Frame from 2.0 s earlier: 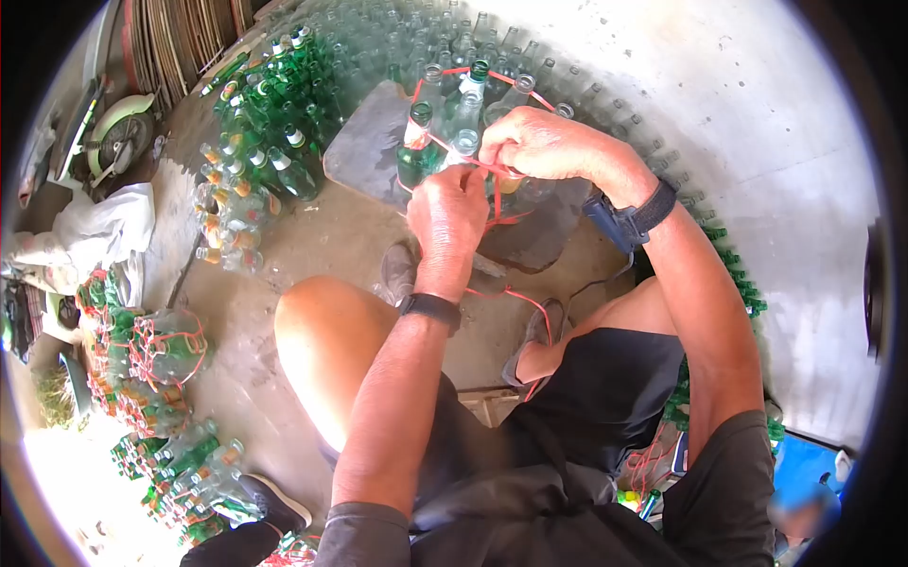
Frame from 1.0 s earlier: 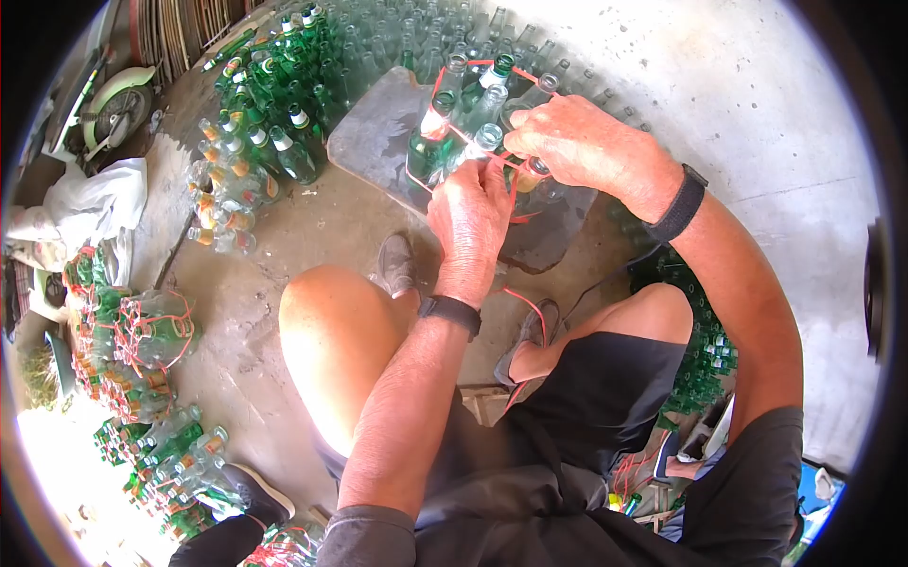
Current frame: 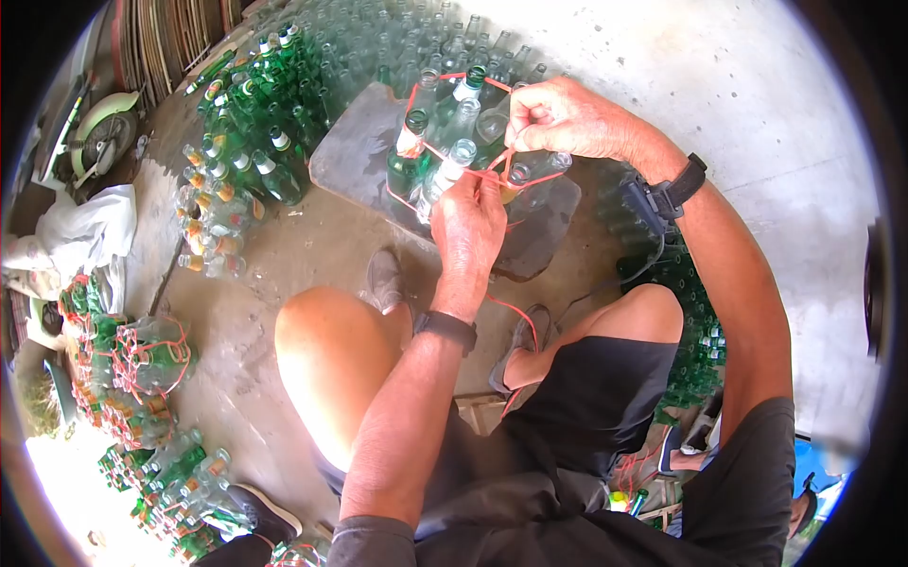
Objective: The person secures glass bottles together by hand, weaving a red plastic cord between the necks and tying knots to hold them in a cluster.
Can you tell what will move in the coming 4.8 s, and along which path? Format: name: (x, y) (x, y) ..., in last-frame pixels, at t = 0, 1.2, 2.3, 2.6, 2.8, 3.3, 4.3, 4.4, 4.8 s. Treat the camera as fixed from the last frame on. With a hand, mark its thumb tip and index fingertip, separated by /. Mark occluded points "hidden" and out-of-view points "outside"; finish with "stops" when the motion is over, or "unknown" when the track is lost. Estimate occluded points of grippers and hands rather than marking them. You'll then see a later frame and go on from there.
red plastic cord: (497, 172) (511, 159) (510, 159) (510, 159) (511, 157) (511, 155) (503, 161) (503, 163) (497, 176)
left hand: (491, 175)/(489, 183) (511, 164)/(500, 176) (502, 152)/(502, 177) (502, 151)/(503, 180) (503, 152)/(501, 180) (507, 148)/(502, 179) (503, 157)/(503, 170) (501, 162)/(500, 174) (489, 174)/(491, 182)
right hand: (519, 143)/(534, 136) (532, 121)/(535, 117) (528, 112)/(530, 121) (520, 108)/(538, 117) (523, 109)/(542, 113) (516, 108)/(529, 117) (536, 119)/(516, 125) (536, 120)/(513, 128) (533, 118)/(510, 120)

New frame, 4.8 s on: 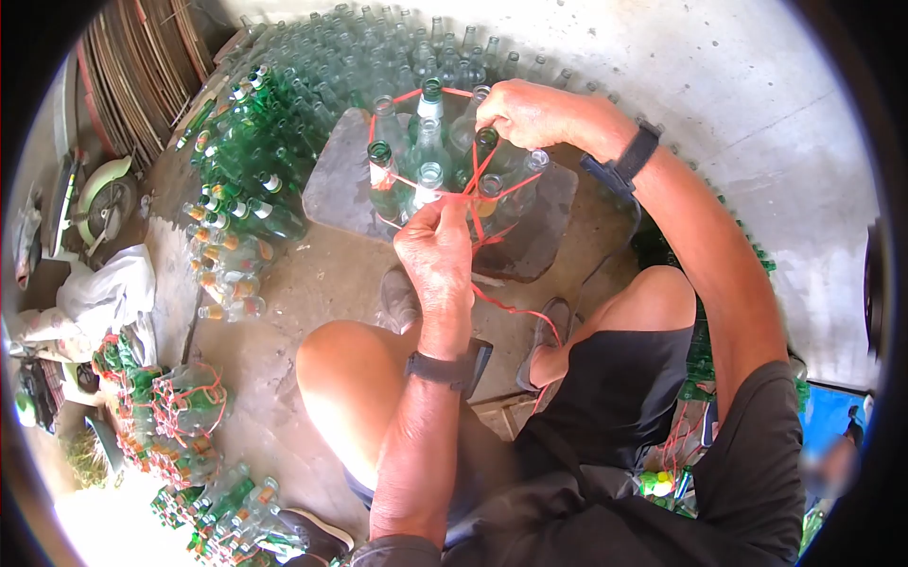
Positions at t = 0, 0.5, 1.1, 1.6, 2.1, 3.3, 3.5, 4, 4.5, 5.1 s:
bundle of glass bottles: (451, 162) (450, 165) (452, 170) (457, 167) (457, 163) (457, 167) (455, 169) (452, 171) (450, 176) (483, 175)
red plastic cord: (472, 190) (462, 191) (456, 187) (468, 180) (464, 177) (454, 184) (453, 184) (460, 186) (464, 187) (512, 194)
left hand: (460, 193)/(466, 199) (447, 198)/(446, 198) (431, 198)/(425, 196) (440, 177)/(443, 180) (437, 151)/(436, 148) (417, 160)/(409, 154) (413, 162)/(404, 162) (411, 177)/(408, 179) (420, 178)/(414, 181) (481, 186)/(478, 189)
right hand: (500, 120)/(478, 126) (471, 195)/(481, 129) (480, 187)/(480, 135) (475, 187)/(481, 147) (478, 186)/(485, 156) (478, 189)/(483, 151) (480, 188)/(481, 147) (494, 184)/(481, 144) (494, 185)/(479, 143) (545, 179)/(521, 135)

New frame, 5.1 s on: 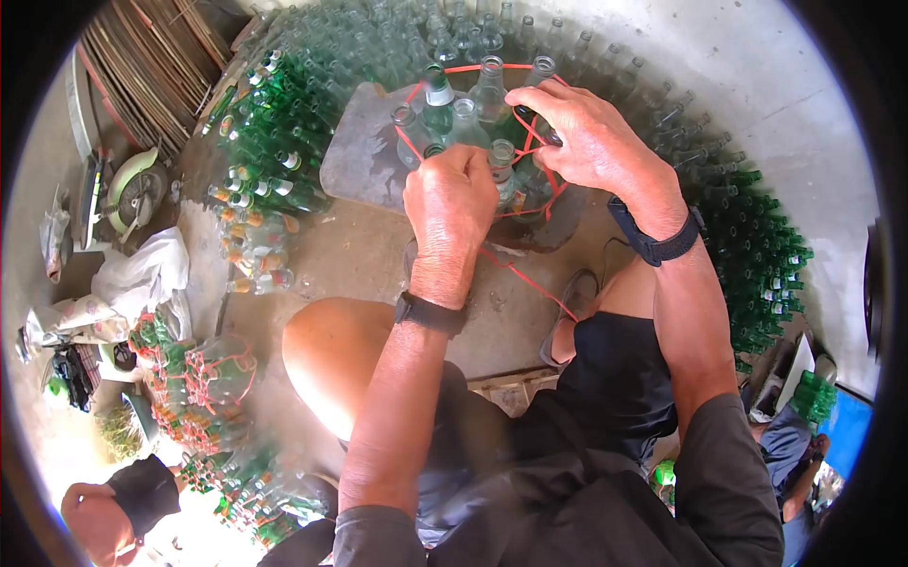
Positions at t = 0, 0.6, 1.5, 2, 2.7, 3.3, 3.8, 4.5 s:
bundle of glass bottles: (480, 142) (482, 142) (476, 144) (466, 148) (473, 147) (459, 151) (460, 147) (462, 141)
red plastic cord: (511, 160) (513, 156) (484, 171) (473, 170) (464, 170) (457, 161) (469, 155) (478, 151)
left hand: (475, 153)/(476, 157) (468, 165)/(472, 165) (474, 189)/(475, 189) (466, 178)/(469, 180) (463, 169)/(463, 186) (462, 164)/(471, 184) (469, 161)/(482, 186) (477, 162)/(484, 184)
right hand: (549, 143)/(517, 98) (546, 144)/(518, 99) (541, 149)/(515, 97) (527, 136)/(495, 123) (487, 162)/(479, 169) (493, 145)/(477, 143) (493, 115)/(489, 111) (484, 108)/(480, 104)

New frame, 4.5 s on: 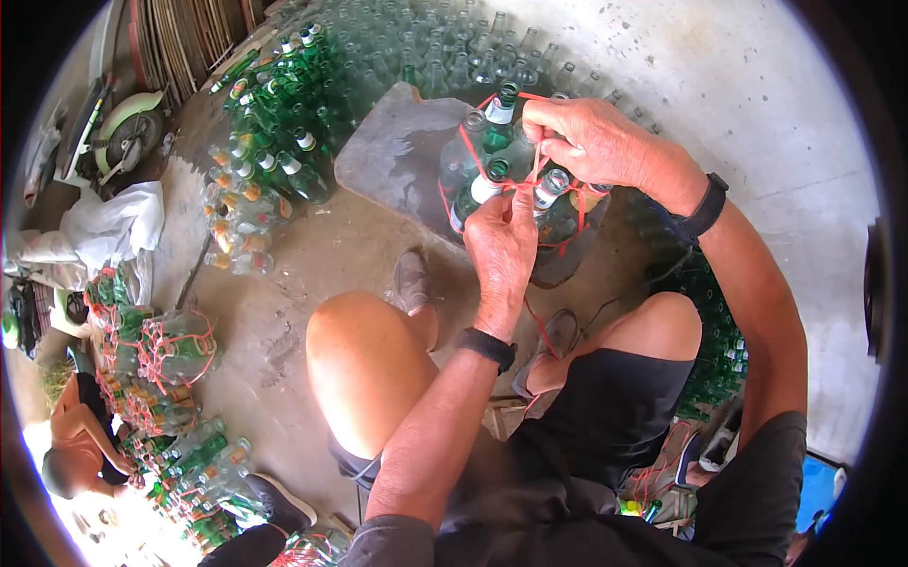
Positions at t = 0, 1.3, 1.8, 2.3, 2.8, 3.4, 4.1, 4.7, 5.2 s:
bundle of glass bottles: (519, 167) (526, 163) (533, 164) (541, 171) stops
red plastic cord: (532, 180) (535, 179) (540, 168) (545, 163) (544, 154) (539, 150) (534, 154) (530, 157) (526, 171)
left hand: (525, 190)/(522, 212) (527, 193)/(521, 195) (538, 175)/(530, 159) (532, 149)/(515, 141) (520, 139)/(506, 143) (518, 129)/(505, 136) (512, 128)/(509, 128) (505, 137)/(499, 138) (513, 158)/(515, 153)
right hand: (553, 144)/(552, 138) (551, 121)/(539, 119) (542, 123)/(542, 120) (539, 122)/(527, 120) (546, 128)/(533, 123) (533, 120)/(522, 121) (538, 119)/(527, 126) (546, 128)/(518, 127) (549, 136)/(531, 137)

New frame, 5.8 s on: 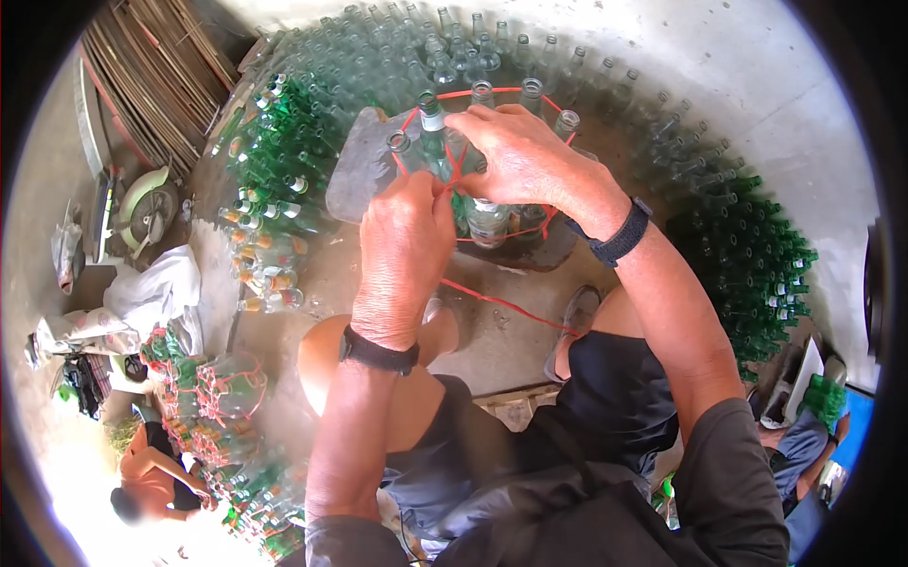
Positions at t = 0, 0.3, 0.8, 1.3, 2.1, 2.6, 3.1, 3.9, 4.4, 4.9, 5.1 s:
bundle of glass bottles: (480, 164) (480, 164) (480, 165) (479, 166) (483, 165) (482, 166) (480, 166) (476, 159) (464, 157) stops
red plastic cord: (451, 181) (448, 183) (446, 185) (447, 183) (453, 173) (451, 176) (452, 175) (461, 176) (466, 176) (449, 199) (445, 203)
left hand: (442, 195)/(437, 196) (434, 202)/(432, 208) (433, 210)/(431, 214) (430, 206)/(427, 209) (419, 139)/(417, 140) (415, 156)/(414, 152) (407, 172)/(407, 166) (417, 187)/(415, 181) (440, 202)/(436, 199) (439, 214)/(437, 210) (443, 214)/(439, 215)
right hand: (460, 182)/(453, 125) (462, 178)/(452, 123) (462, 172)/(452, 128) (470, 171)/(450, 129) (467, 172)/(453, 136) (470, 170)/(450, 131) (478, 169)/(460, 128) (527, 155)/(497, 112) (519, 125)/(472, 103) stops

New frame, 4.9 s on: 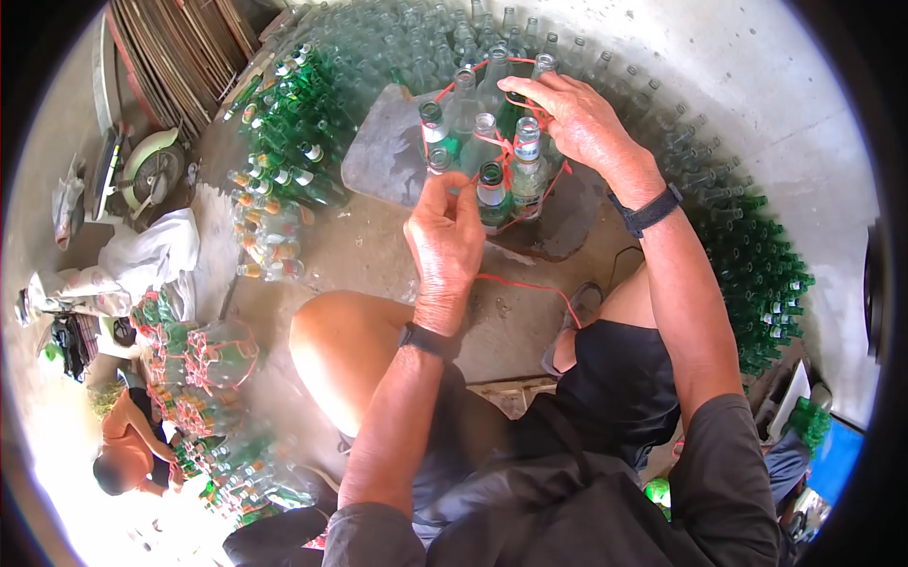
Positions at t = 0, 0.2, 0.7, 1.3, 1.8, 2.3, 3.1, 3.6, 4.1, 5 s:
bundle of glass bottles: (494, 140) (492, 139) (480, 145) (481, 145) (479, 143) (474, 145) (463, 151) (471, 150) stops
red plastic cord: (480, 173) (474, 177) (471, 178) (465, 174) (457, 174) (456, 171) (465, 168) (473, 171) stops
left hand: (468, 186)/(466, 183) (471, 188)/(466, 188) (465, 184)/(468, 185) (460, 174)/(459, 189) (459, 169)/(458, 192) (461, 169)/(461, 195) (470, 171)/(472, 190) (475, 172)/(480, 185) (473, 192)/(475, 198) (467, 176)/(475, 180)
right hand: (555, 113)/(506, 81) (553, 113)/(506, 83) (543, 122)/(498, 100) (473, 166)/(466, 169) (472, 168)/(471, 175) (481, 171)/(474, 168) (481, 141)/(480, 136) (476, 143)/(482, 134) (471, 156)/(477, 143) (482, 132)/(496, 112)

